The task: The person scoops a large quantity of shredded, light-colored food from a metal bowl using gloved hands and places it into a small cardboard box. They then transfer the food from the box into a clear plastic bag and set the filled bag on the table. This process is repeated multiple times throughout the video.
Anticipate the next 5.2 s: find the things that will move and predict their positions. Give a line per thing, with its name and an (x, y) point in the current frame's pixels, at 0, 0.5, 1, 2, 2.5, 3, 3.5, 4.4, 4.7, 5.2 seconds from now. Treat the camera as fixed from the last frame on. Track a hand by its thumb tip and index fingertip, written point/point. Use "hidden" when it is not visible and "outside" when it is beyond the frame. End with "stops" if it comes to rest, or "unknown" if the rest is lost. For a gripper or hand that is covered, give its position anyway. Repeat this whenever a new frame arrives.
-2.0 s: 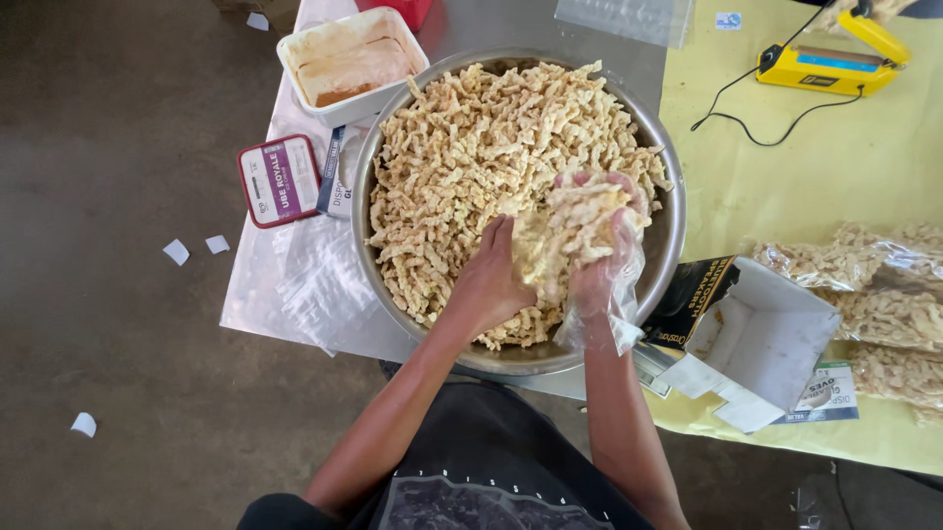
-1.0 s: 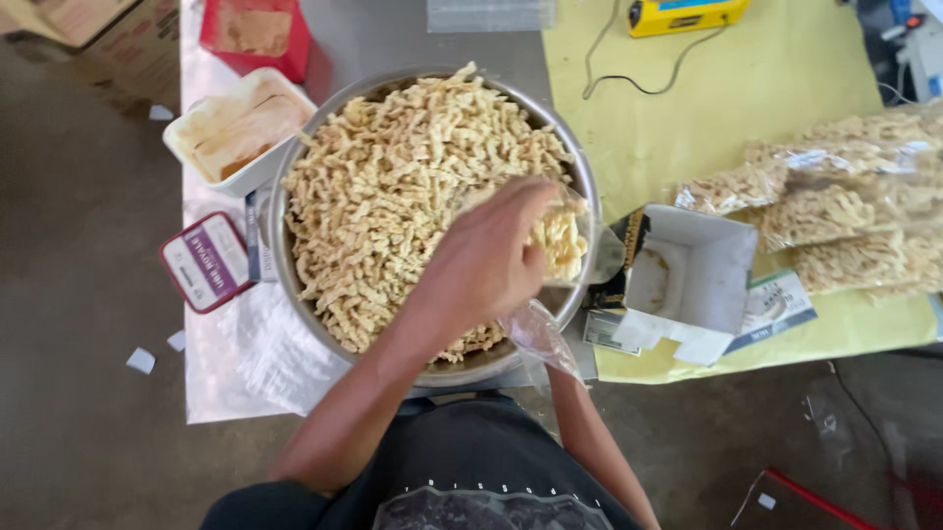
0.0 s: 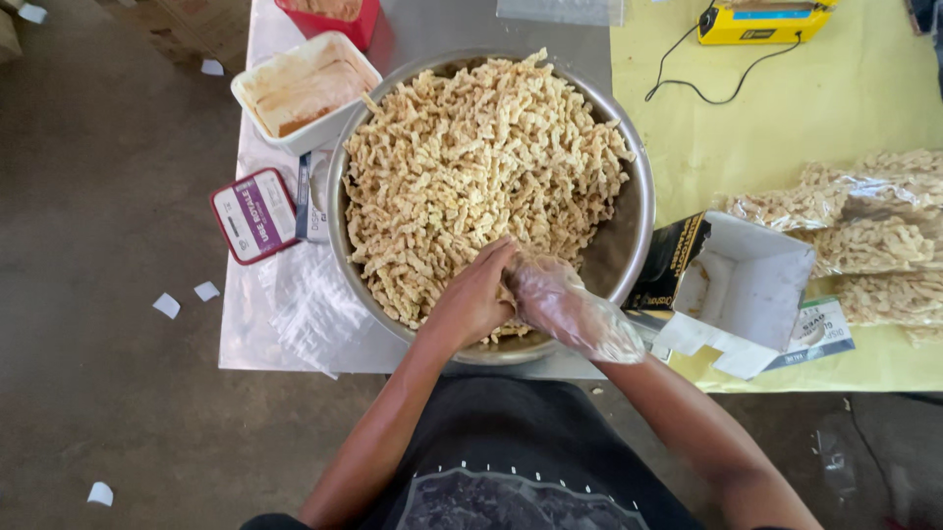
clear plastic snack bag: (510, 299) (526, 282) (594, 225) (723, 274) (745, 312) stops
clear plastic snack bag: hidden hidden hidden hidden hidden (342, 316) (338, 313) (332, 295) (371, 298) (419, 264)
left hand: (510, 314)/(511, 243) (509, 303)/(506, 232) (664, 276)/(707, 195) (775, 301)/(806, 259) (318, 296)/(312, 296) (334, 348)/(321, 357) (319, 344)/(321, 354) (315, 252)/(318, 253) (352, 228)/(354, 241) (415, 224)/(419, 228)
right hand: (514, 294)/(513, 277) (558, 260)/(547, 258) (574, 288)/(594, 260) (540, 333)/(542, 318) (524, 325)/(531, 312) (526, 329)/(542, 317) (528, 313)/(540, 301) (565, 265)/(558, 270) (559, 262)/(532, 262) (565, 232)/(538, 216)

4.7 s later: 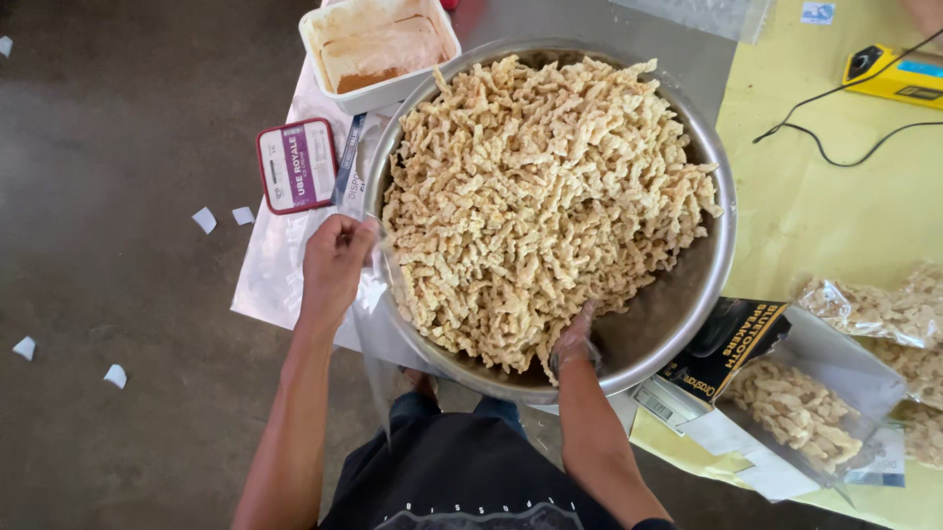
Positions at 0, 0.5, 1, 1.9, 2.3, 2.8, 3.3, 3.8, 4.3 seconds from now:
clear plastic snack bag: (374, 309) (435, 284) (397, 270) (426, 286) (510, 290) (545, 301) (515, 341) (509, 298) (512, 307)
handful of pale snack strips: hidden (584, 251) (614, 266) (684, 234) (667, 254) (669, 267) (551, 316) hidden hidden
left hand: (371, 227)/(370, 241) (441, 240)/(445, 244) (472, 264)/(484, 249) (489, 295)/(498, 304) (503, 300)/(513, 291) (530, 304)/(537, 277) (522, 339)/(523, 277) (487, 324)/(481, 254) (486, 332)/(484, 258)
right hand: (594, 295)/(565, 285) (610, 269)/(584, 243) (663, 295)/(623, 235) (767, 282)/(734, 199) (745, 298)/(715, 227) (719, 303)/(699, 247) (542, 337)/(564, 271) (658, 267)/(659, 281) (621, 268)/(591, 254)

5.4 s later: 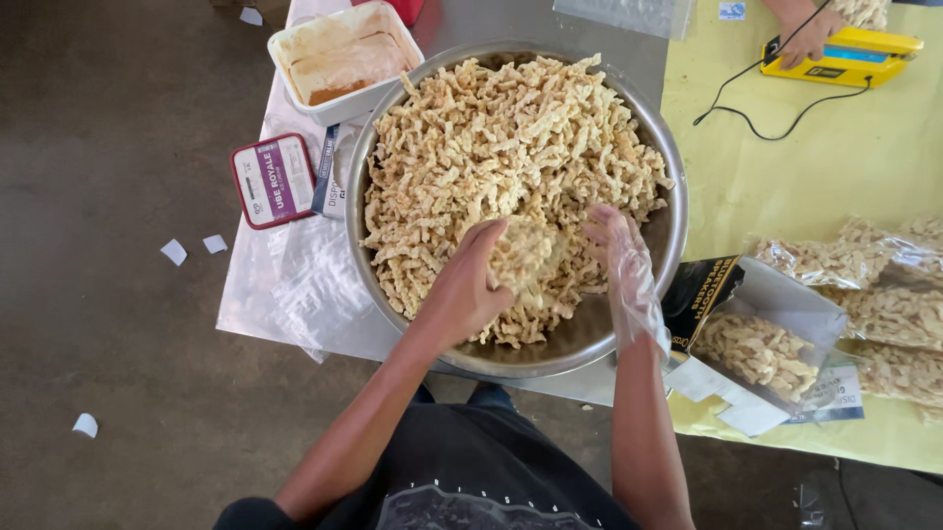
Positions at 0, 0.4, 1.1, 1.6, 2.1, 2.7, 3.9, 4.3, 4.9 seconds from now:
clear plastic snack bag: (523, 259) (532, 272) (523, 264) (532, 263) (523, 269) (527, 280) (519, 280) (510, 295) (497, 288)
handful of pale snack strips: hidden hidden (605, 194) (576, 227) hidden hidden hidden hidden hidden
left hand: (505, 293)/(500, 219) (504, 301)/(502, 212) (497, 302)/(498, 222) (521, 303)/(506, 219) (491, 302)/(486, 230) (510, 303)/(504, 237) (508, 313)/(496, 247) (498, 316)/(497, 247) (486, 304)/(474, 242)
right hand: (618, 225)/(599, 213) (584, 247)/(566, 249) (659, 186)/(610, 156) (559, 234)/(556, 193) (619, 217)/(613, 225) (591, 243)/(584, 231) (586, 252)/(576, 240) (695, 294)/(682, 281) (863, 362)/(838, 355)

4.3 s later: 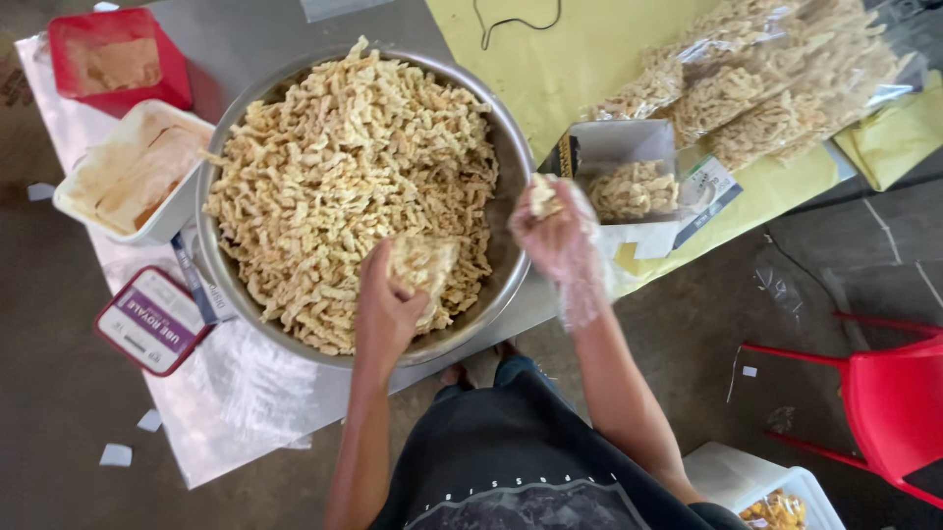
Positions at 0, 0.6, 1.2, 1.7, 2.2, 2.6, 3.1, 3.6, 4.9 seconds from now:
clear plastic snack bag: (421, 271) (408, 273) (396, 273) (379, 299) (395, 300) (392, 297) (397, 291) (398, 293) (389, 299)
left hand: (421, 295)/(385, 238) (405, 291)/(364, 246) (392, 301)/(347, 249) (377, 356)/(327, 311) (397, 332)/(354, 282) (389, 329)/(348, 281) (393, 319)/(351, 272) (393, 324)/(349, 277) (385, 330)/(343, 282)
right hand: (561, 179)/(548, 177) (721, 160)/(703, 165) (523, 178)/(524, 175) (438, 240)/(436, 238) (513, 210)/(509, 202) (722, 154)/(721, 150) (687, 171)/(695, 161) (525, 220)/(526, 214) (684, 160)/(697, 144)

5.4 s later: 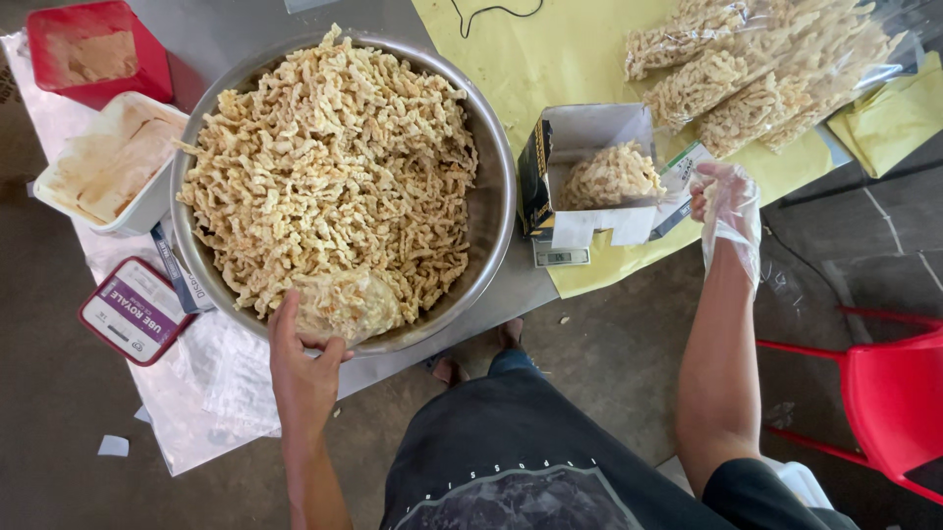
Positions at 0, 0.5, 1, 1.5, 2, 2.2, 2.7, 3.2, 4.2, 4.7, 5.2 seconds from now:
clear plastic snack bag: (613, 177) (613, 177) (613, 177) (613, 180) (655, 165) (766, 92) (710, 113) (707, 112) (705, 104) stops
clear plastic snack bag: (346, 306) (347, 308) (343, 310) (350, 312) (347, 301) (367, 265) (520, 190) (683, 104) (608, 190) (604, 173) (604, 177)
left hand: (337, 337)/(296, 288) (336, 341)/(295, 291) (336, 344)/(294, 293) (346, 344)/(299, 291) (353, 326)/(294, 266) (361, 302)/(299, 237) (516, 223)/(464, 143) (663, 146)/(658, 45) (604, 195)/(626, 151) (601, 187)/(595, 141) (442, 265)/(425, 241)
right hand: (709, 165)/(701, 170) (695, 165)/(708, 155) (677, 137)/(687, 119) (647, 172)/(661, 171) (721, 117)/(722, 119) (849, 32)/(852, 35) (719, 89)/(724, 102) (729, 87)/(736, 82) (698, 214)/(697, 210) (689, 224)/(688, 223) (672, 192)/(674, 187)

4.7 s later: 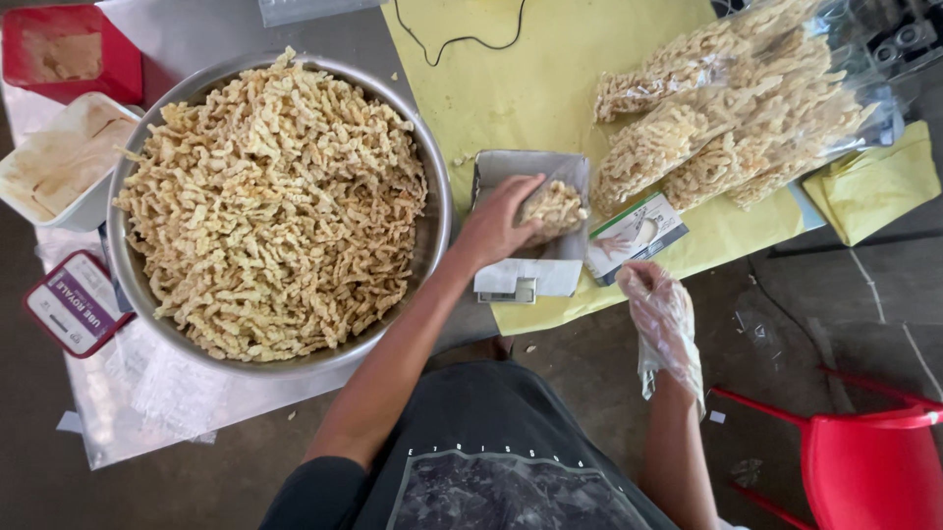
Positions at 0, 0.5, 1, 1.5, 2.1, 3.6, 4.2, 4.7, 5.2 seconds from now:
left hand: (542, 226)/(540, 179) (376, 291)/(365, 265) (325, 349)/(321, 332) (316, 379)/(310, 364) (328, 481)/(324, 472) (363, 438)/(368, 430) (365, 425)/(373, 421) (401, 322)/(399, 327) (563, 197)/(567, 189)
right hand: (622, 272)/(627, 269) (604, 239)/(612, 233) (573, 220)/(581, 215) (407, 253)/(408, 243) (384, 247)/(380, 239) (623, 177)/(635, 166) (617, 212)/(642, 184) (607, 210)/(628, 179) (596, 205)/(601, 188)

